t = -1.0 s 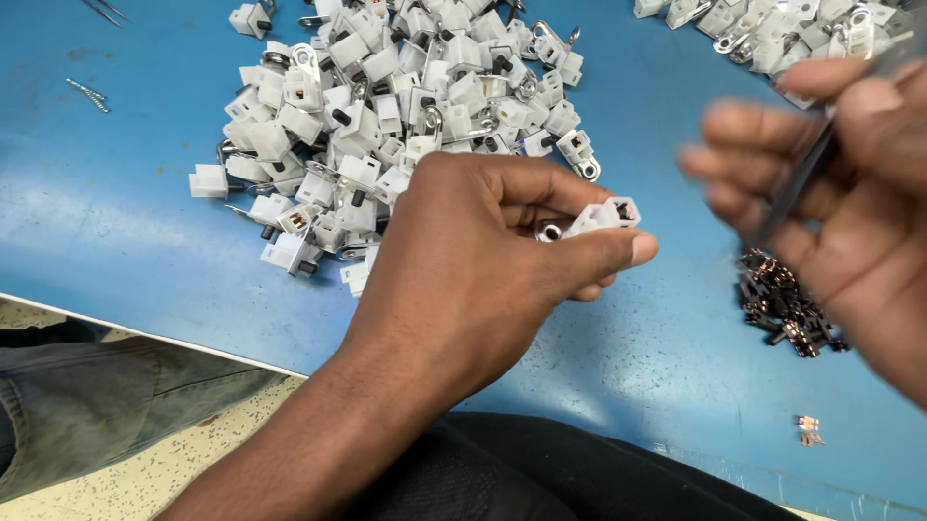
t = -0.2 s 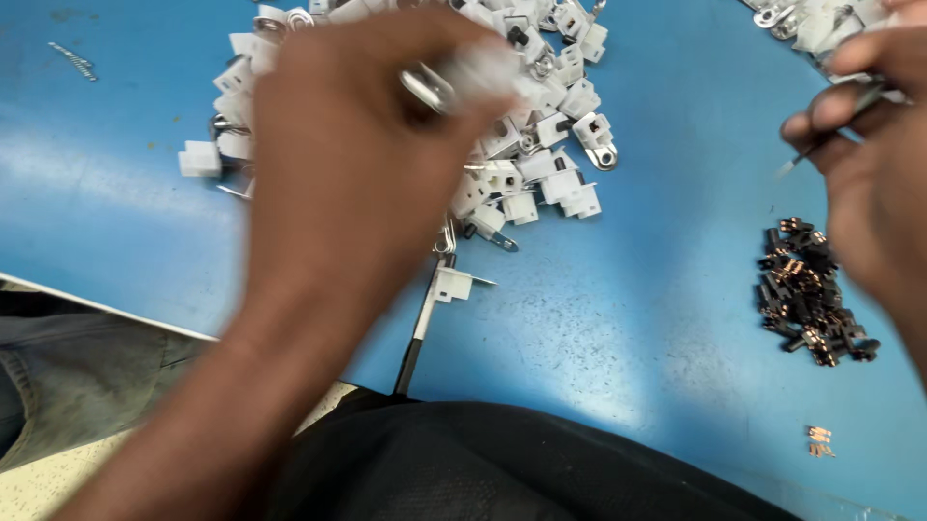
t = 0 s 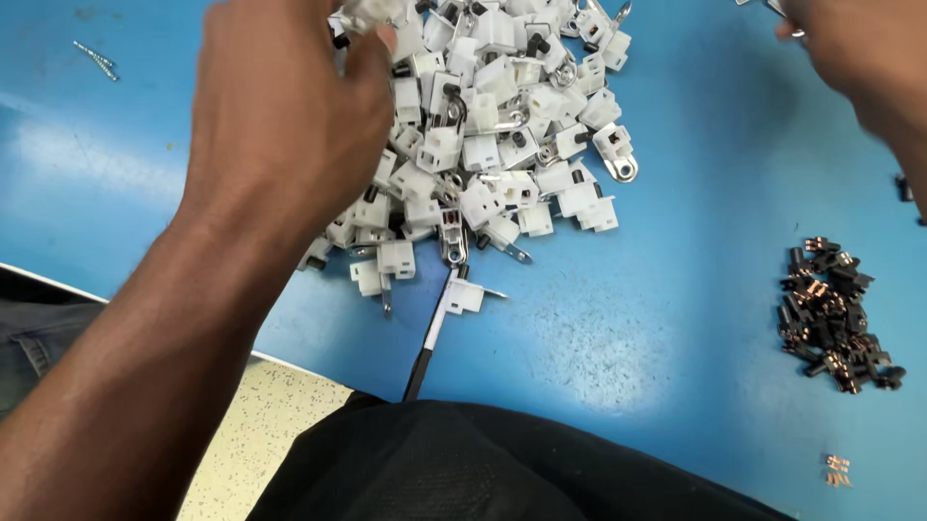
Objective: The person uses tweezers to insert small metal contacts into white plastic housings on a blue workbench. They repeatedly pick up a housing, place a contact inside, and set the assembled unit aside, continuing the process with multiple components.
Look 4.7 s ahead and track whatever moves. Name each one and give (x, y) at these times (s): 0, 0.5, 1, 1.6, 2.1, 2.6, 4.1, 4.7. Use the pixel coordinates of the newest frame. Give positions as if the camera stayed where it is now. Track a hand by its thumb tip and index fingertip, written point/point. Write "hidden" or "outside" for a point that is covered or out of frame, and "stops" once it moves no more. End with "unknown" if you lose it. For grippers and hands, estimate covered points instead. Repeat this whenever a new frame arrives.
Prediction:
black tweezers: (782, 12) (734, 129) (852, 192) outside outside (843, 127) (830, 164) (747, 145)
white plastic housing with metal tab: hidden (649, 175) (660, 280) (697, 250) (695, 252) (655, 245) hidden hidden
white plastic housing with metal tab: hidden hidden hidden hidden hidden hidden (604, 281) (633, 266)
left hand: (386, 24)/outside (657, 212)/(633, 174) (676, 324)/(654, 312) (729, 285)/(715, 273) (721, 291)/(703, 275) (669, 274)/(659, 263) (670, 318)/(632, 278) (690, 311)/(634, 299)
right hand: (807, 11)/(805, 16) (737, 194)/(722, 175) (812, 244)/(829, 222) (754, 263)/(759, 231) outside/(908, 39) outside/(833, 55) (814, 207)/(789, 187) (734, 191)/(750, 189)

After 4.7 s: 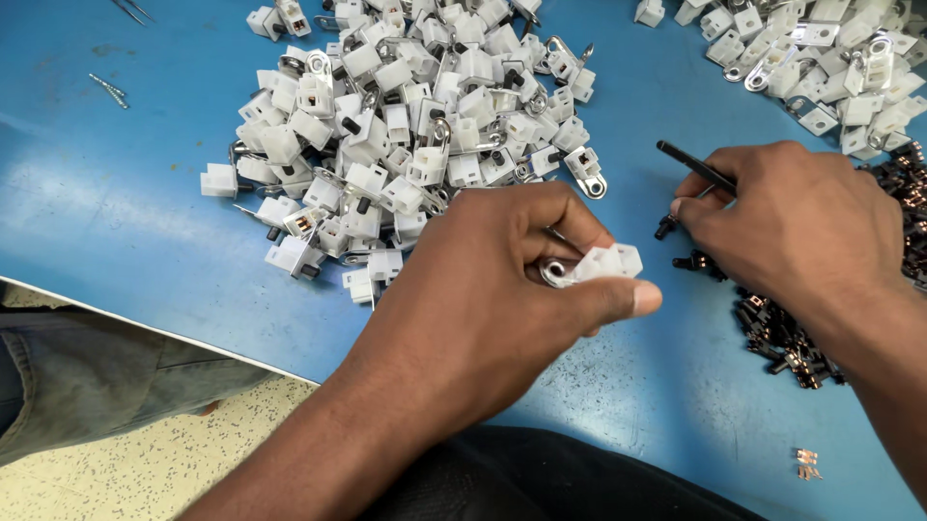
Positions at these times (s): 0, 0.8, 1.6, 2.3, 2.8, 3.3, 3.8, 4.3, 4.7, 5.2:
black tweezers: (702, 169) (731, 155) (826, 195) (846, 197) (825, 186) (764, 76) (731, 132) (696, 189) (853, 100) (729, 258)
white plastic housing with metal tab: (600, 266) (611, 268) (618, 233) (646, 253) (673, 235) (395, 45) hidden hidden hidden hidden
white plastic housing with metal tab: hidden hidden hidden hidden hidden hidden hidden (603, 220) (601, 216) (581, 255)
small black and copper contact: hidden hidden (650, 225) (686, 252) hidden hidden hidden hidden hidden hidden
small black and copper contact: (665, 227) (665, 227) (665, 227) (665, 227) (665, 227) (665, 227) (665, 227) (679, 194) (693, 162) hidden
left hand: (649, 301)/(603, 298) (659, 311)/(621, 292) (669, 278)/(629, 249) (700, 295)/(672, 263) (746, 268)/(708, 241) (477, 91)/(469, 57) (545, 96)/(500, 75) (650, 266)/(642, 199) (674, 257)/(627, 229) (635, 274)/(638, 268)
right hand: (693, 210)/(709, 209) (688, 203)/(696, 190) (882, 77)/(780, 85) outside/(765, 47) outside/(774, 94) (776, 54)/(752, 77) unknown

